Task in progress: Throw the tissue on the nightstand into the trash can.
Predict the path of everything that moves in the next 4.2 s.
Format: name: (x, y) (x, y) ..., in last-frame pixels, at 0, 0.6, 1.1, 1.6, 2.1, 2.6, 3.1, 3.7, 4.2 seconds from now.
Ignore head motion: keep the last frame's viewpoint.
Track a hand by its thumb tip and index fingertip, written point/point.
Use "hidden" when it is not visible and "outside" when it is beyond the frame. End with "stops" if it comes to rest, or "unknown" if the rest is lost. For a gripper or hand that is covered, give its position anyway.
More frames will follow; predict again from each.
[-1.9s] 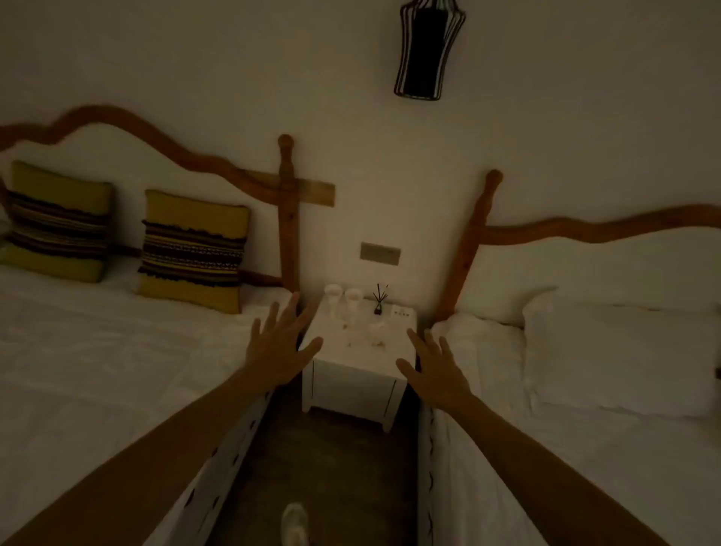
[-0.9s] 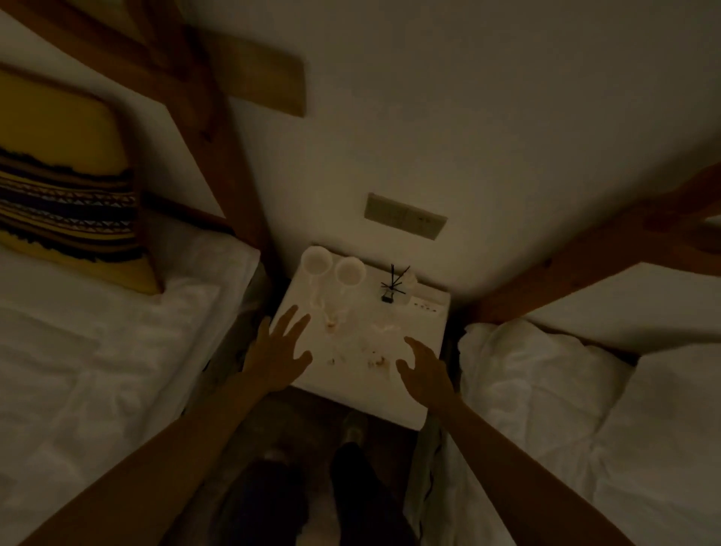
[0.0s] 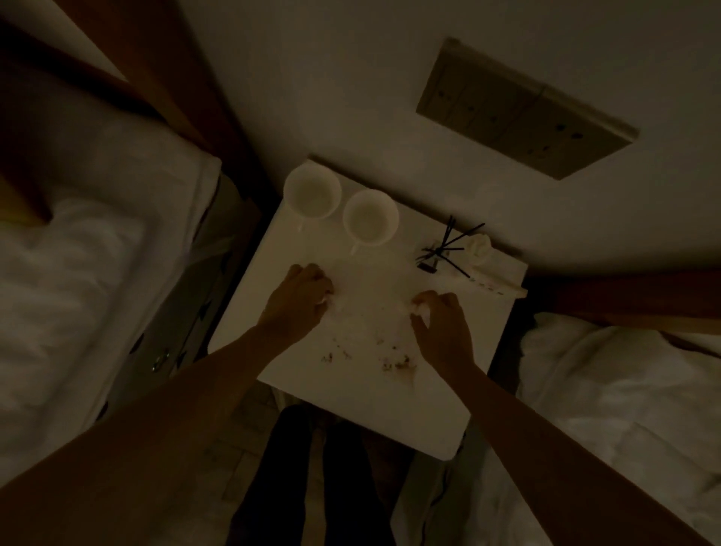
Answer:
large crumpled white tissue: (332, 301) (100, 378) outside hidden hidden hidden hidden hidden hidden
small crumpled white tissue: (420, 311) (327, 329) outside hidden hidden hidden hidden hidden hidden
left hand: (320, 301)/(327, 290) (87, 393)/(93, 396) outside unknown
right hand: (414, 316)/(416, 302) (312, 337)/(318, 331) outside unknown

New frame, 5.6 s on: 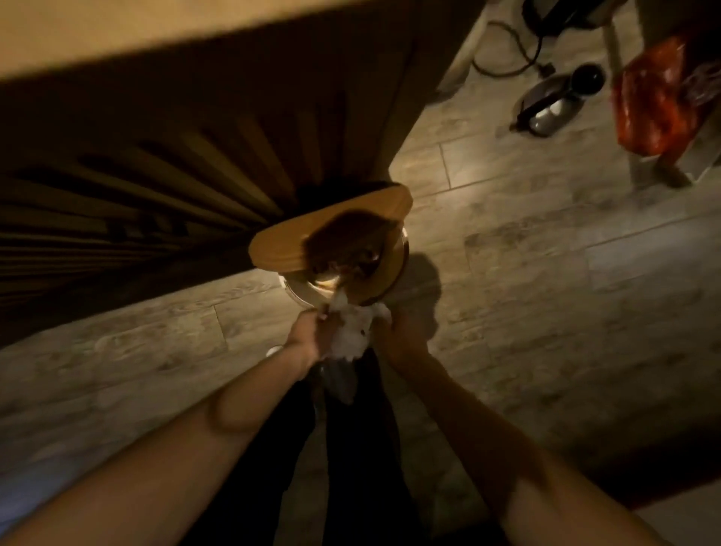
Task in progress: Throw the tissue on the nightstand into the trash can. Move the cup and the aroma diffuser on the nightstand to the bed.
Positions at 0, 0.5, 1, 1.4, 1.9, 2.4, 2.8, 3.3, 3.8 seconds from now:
small crumpled white tissue: (380, 312) (380, 253) hidden hidden hidden hidden hidden hidden hidden
right hand: (378, 314)/(375, 323) (387, 250)/(389, 245) (401, 273)/(400, 270) (465, 309)/(476, 274) outside unknown

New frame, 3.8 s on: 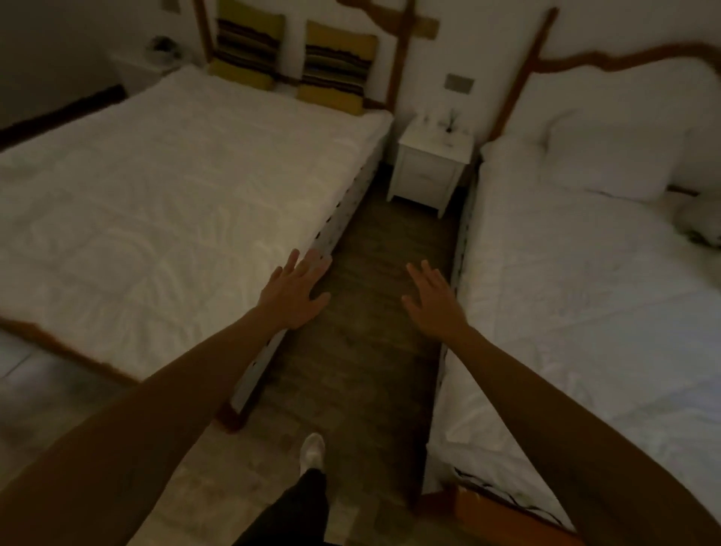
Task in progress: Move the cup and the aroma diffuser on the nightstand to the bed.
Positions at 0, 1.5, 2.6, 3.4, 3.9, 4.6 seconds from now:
white cup: (429, 122) (429, 122) (429, 122) (429, 122) (418, 120) (384, 106)
white cup: (440, 125) (440, 125) (440, 125) (440, 125) (429, 125) (401, 100)
left hand: (329, 294)/(326, 257) (416, 136)/(410, 123) (419, 101)/(412, 93) (419, 109)/(415, 98) (421, 118)/(422, 111) (391, 106)/(383, 99)
right hand: (404, 295)/(412, 264) (475, 145)/(482, 138) (457, 108)/(461, 106) (428, 114)/(434, 107) (427, 122)/(430, 115) (404, 99)/(398, 93)

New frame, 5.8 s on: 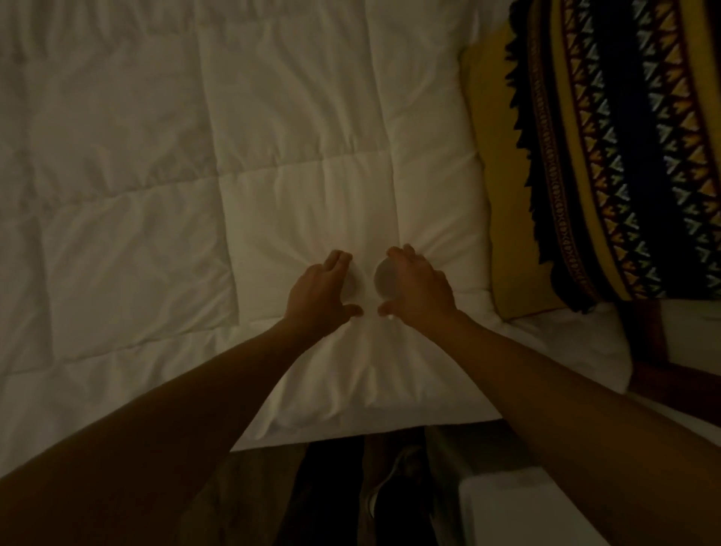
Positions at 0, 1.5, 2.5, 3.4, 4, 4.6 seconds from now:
white cup: (348, 281) hidden hidden (330, 312) (330, 312) hidden
white cup: (390, 279) hidden hidden (392, 294) stops
reed aroma diffuser: hidden hidden outside (636, 503) (280, 323) (192, 294)
small white sign card: outside outside outside outside (398, 344) (244, 296)
left hand: (364, 315)/(349, 254) outside outside (624, 516)/(629, 486) (287, 338)/(289, 308) (200, 303)/(197, 281)
right hand: (380, 310)/(391, 252) outside outside outside/(657, 545) (427, 355)/(404, 324) (267, 291)/(247, 274)

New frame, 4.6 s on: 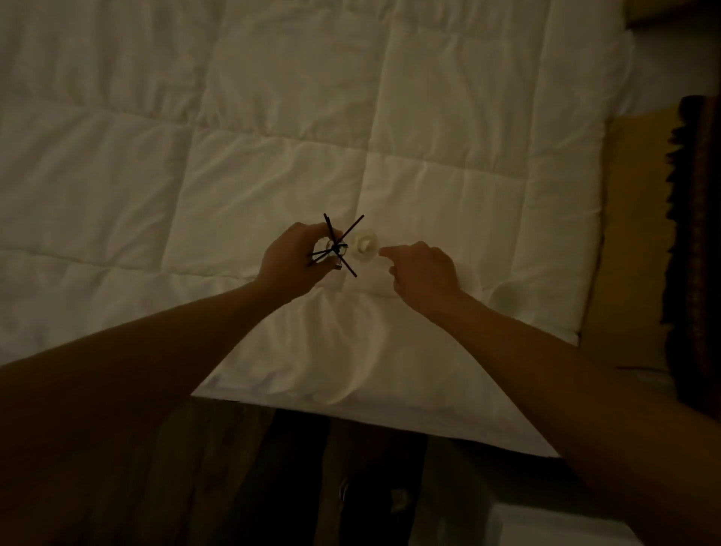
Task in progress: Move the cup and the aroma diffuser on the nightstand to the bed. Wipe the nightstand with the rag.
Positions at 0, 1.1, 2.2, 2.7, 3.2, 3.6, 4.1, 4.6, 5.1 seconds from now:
small white sign card: (377, 266) (401, 280) (401, 280) hidden hidden hidden hidden hidden hidden
left hand: (338, 259)/(340, 238) (351, 295)/(345, 209) outside outside unknown
right hand: (397, 268)/(380, 248) (434, 280)/(440, 241) outside/(633, 501) outside unknown

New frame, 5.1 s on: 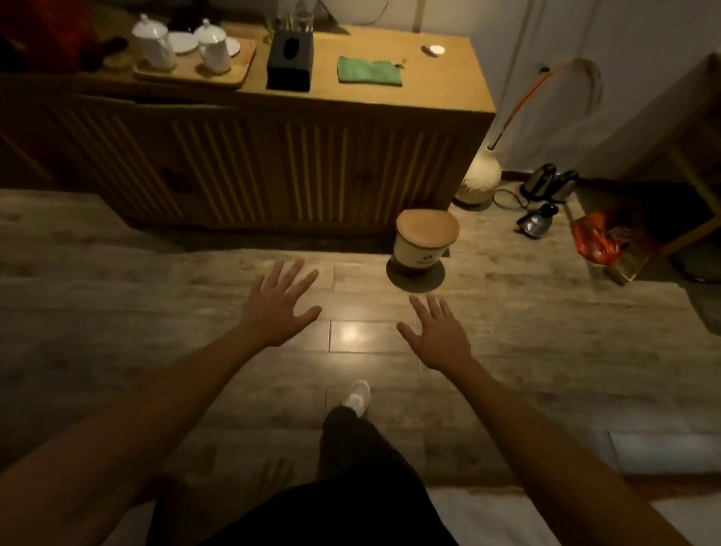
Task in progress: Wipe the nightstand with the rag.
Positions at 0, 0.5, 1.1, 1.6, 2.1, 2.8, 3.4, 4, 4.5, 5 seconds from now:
green rag: (370, 71) (370, 71) (370, 71) (370, 71) (365, 67) (325, 74) (202, 170) (112, 370) outside outside
left hand: (319, 305)/(313, 266) (337, 178)/(333, 150) (345, 68)/(348, 62) (351, 69)/(358, 75) (352, 74)/(357, 72) (308, 78)/(313, 74) (186, 197)/(181, 195) (150, 396)/(134, 404) outside outside
right hand: (399, 321)/(415, 294) (414, 182)/(419, 164) (389, 74)/(392, 63) (382, 81)/(375, 72) (384, 81)/(375, 71) (354, 65)/(336, 66) (213, 140)/(205, 160) (92, 337)/(77, 369) outside outside

